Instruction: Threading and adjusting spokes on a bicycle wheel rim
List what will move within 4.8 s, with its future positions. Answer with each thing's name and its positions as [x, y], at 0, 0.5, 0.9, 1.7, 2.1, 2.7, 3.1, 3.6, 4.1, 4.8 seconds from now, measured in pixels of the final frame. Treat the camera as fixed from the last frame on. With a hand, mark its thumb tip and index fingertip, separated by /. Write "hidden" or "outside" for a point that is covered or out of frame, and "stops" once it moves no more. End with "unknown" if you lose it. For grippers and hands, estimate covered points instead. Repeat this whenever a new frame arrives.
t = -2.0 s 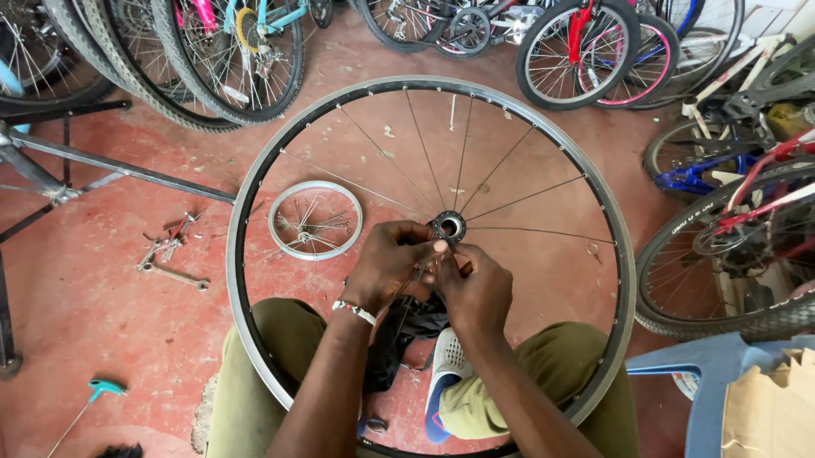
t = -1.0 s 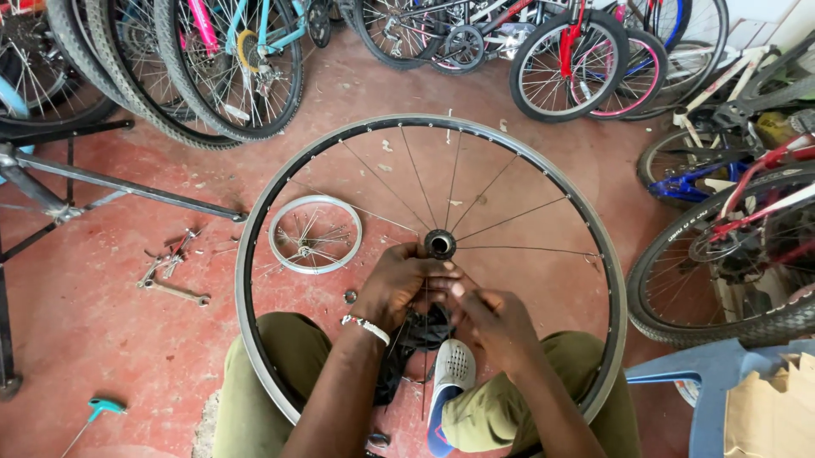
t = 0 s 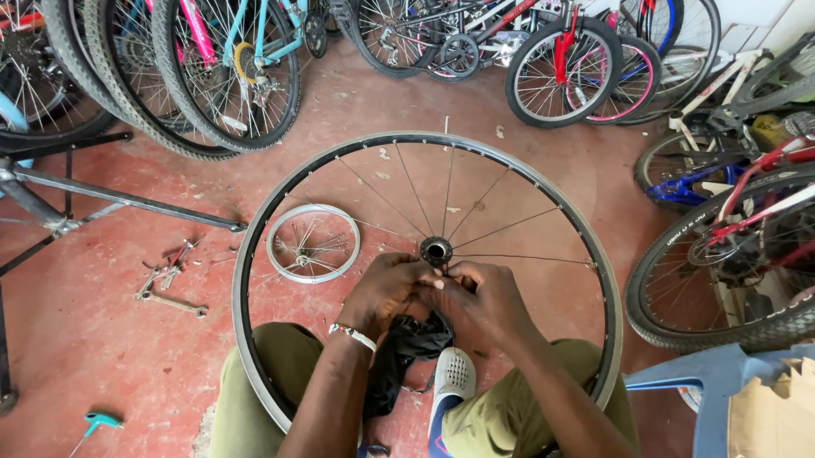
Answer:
large black and silver bicycle wheel rim with hub and spokes: [428, 303] [430, 305] [433, 304] [429, 301] [427, 297] [436, 292] [406, 298] [414, 293] [418, 297] [418, 308]
left hand: [438, 274]/[433, 275] [438, 280]/[433, 276] [438, 279]/[422, 268] [439, 264]/[429, 257] [431, 264]/[431, 249] [435, 251]/[448, 244] [416, 265]/[411, 255] [411, 280]/[407, 269] [418, 286]/[418, 275] [452, 313]/[455, 338]
right hand: [443, 275]/[444, 273] [456, 288]/[445, 286] [461, 290]/[457, 288] [455, 309]/[463, 313] [597, 316]/[622, 348] [555, 181]/[568, 185] [478, 177]/[484, 183] [460, 267]/[463, 309] [446, 279]/[456, 288] [430, 294]/[424, 296]

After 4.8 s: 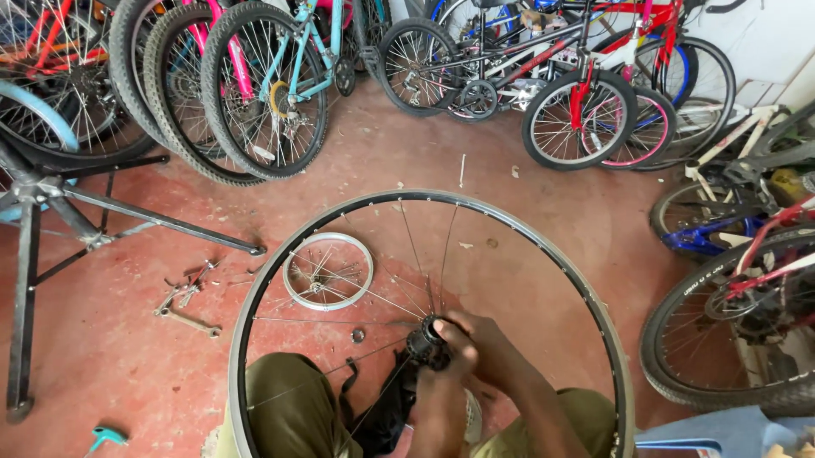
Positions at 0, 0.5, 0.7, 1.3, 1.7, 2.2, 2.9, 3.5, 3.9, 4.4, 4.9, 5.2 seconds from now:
large black and silver bicycle wheel rim with hub and spokes: [430, 343] [442, 346] [447, 340] [453, 341] [451, 343] [453, 341] [454, 342] [455, 344] [452, 339] [452, 343] [449, 337] [447, 334]
left hand: [465, 350]/[467, 376] [447, 312]/[451, 294] [463, 321]/[461, 293] [455, 319]/[457, 292] [457, 315]/[456, 302] [458, 318]/[453, 306] [456, 314]/[445, 307] [455, 321]/[461, 302] [465, 309]/[458, 316] [464, 312]/[449, 319] [463, 308]/[448, 318] [453, 304]/[439, 312]
right hand: [444, 330]/[437, 331] [449, 300]/[449, 317] [464, 302]/[472, 316] [471, 305]/[469, 326] [470, 308]/[470, 326] [474, 319]/[491, 322] [471, 332]/[464, 328] [479, 313]/[473, 309] [479, 308]/[475, 305] [490, 294]/[498, 324] [478, 296]/[480, 313] [487, 296]/[480, 309]

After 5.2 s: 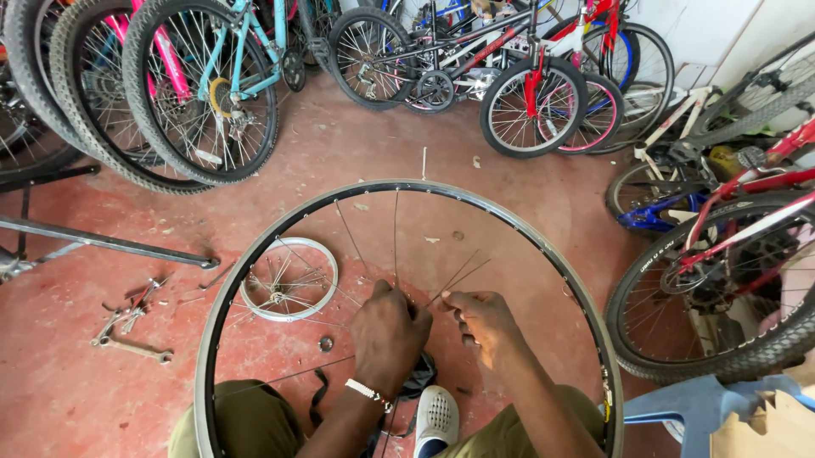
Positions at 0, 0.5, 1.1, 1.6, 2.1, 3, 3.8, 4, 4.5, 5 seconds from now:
left hand: [414, 307]/[401, 316] [422, 308]/[407, 318] [416, 309]/[411, 316] [406, 311]/[417, 291] [402, 318]/[418, 303] [433, 334]/[432, 306] [431, 322]/[430, 286] stops
right hand: [448, 295]/[443, 310] [442, 297]/[446, 306] [450, 311]/[461, 328] [455, 276]/[447, 289] [436, 295]/[430, 305] [440, 269]/[437, 288] stops

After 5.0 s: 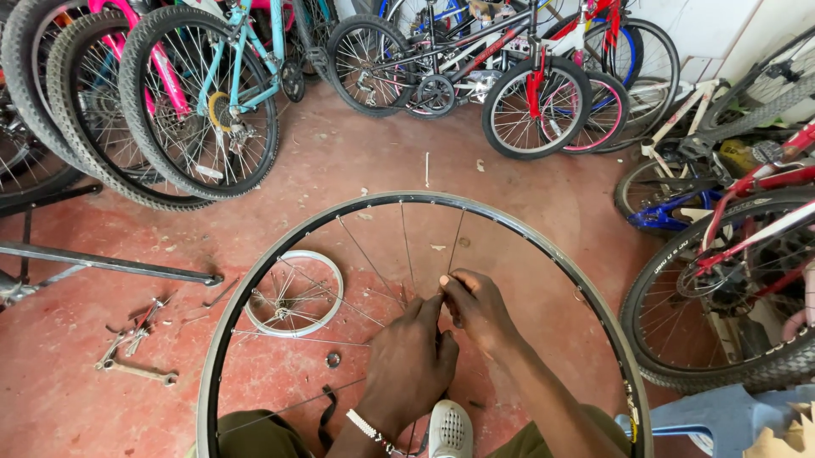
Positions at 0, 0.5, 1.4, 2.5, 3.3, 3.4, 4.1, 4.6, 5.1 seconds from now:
large black and silver bicycle wheel rim with hub and spokes: [424, 350] [427, 351] [427, 353] [436, 320] [446, 304] [450, 303] [475, 255] [416, 329] [404, 314]
left hand: [445, 337]/[440, 296] [446, 337]/[442, 297] [446, 322]/[447, 297] [452, 300]/[453, 287] [471, 278]/[475, 280] [485, 267]/[486, 251] [503, 216]/[508, 202] [417, 262]/[423, 253] [400, 284]/[411, 273]
right hand: [445, 281]/[450, 301] [445, 280]/[451, 302] [446, 279]/[443, 300] [531, 228]/[525, 229] [547, 150]/[544, 178] [553, 146]/[547, 166] [520, 144]/[514, 193] [486, 290]/[481, 285] [461, 260]/[440, 257]

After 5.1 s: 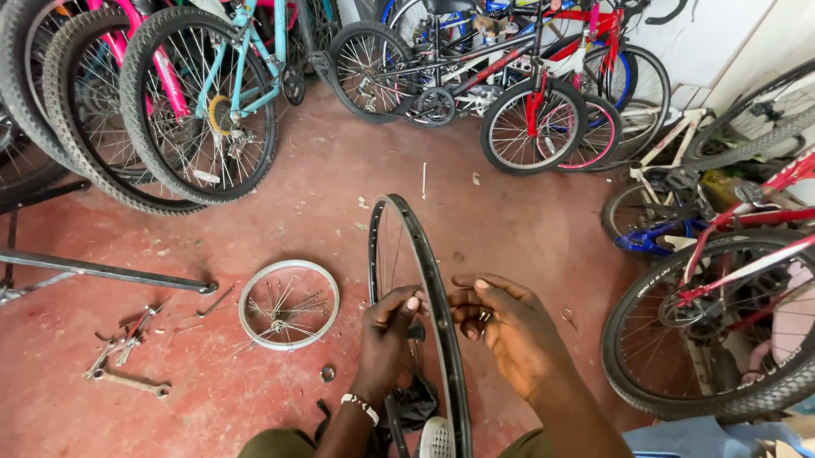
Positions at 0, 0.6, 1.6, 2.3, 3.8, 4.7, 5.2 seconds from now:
large black and silver bicycle wheel rim with hub and spokes: [418, 333] [407, 330] [413, 330] [414, 333] [406, 339] [398, 340] [396, 342]
right hand: [482, 287]/[460, 282] [461, 278]/[441, 261] [435, 274]/[430, 271] [441, 279]/[437, 274] [430, 294]/[429, 291] [431, 296]/[432, 288] [440, 293]/[444, 289]

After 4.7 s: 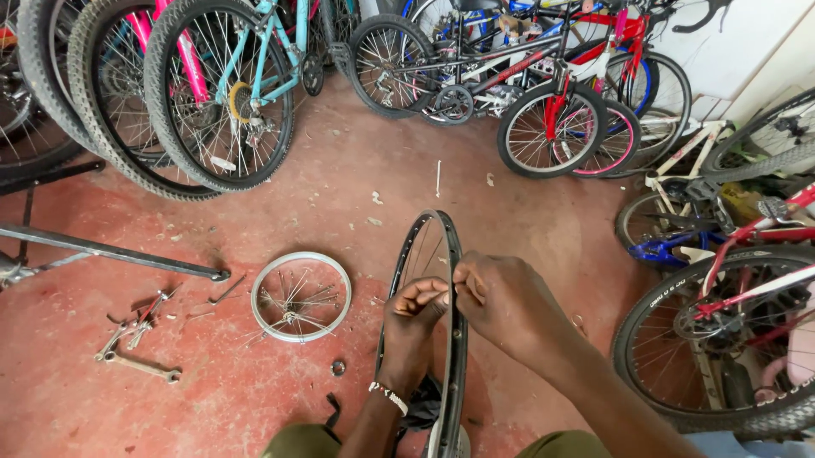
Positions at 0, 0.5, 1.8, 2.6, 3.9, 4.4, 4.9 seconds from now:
large black and silver bicycle wheel rim with hub and spokes: [423, 338] [420, 340] [431, 348] [430, 347] [434, 353] [425, 342] [432, 343]
left hand: [448, 301]/[448, 289] [450, 299]/[447, 286] [459, 294]/[448, 284] [457, 293]/[444, 284] [455, 291]/[445, 280] [454, 291]/[447, 278] [443, 285]/[431, 270]
right hand: [462, 294]/[463, 286] [470, 292]/[474, 287] [474, 290]/[475, 282] [469, 284]/[462, 274] [469, 280]/[472, 275] [459, 269]/[468, 268] [463, 318]/[471, 309]

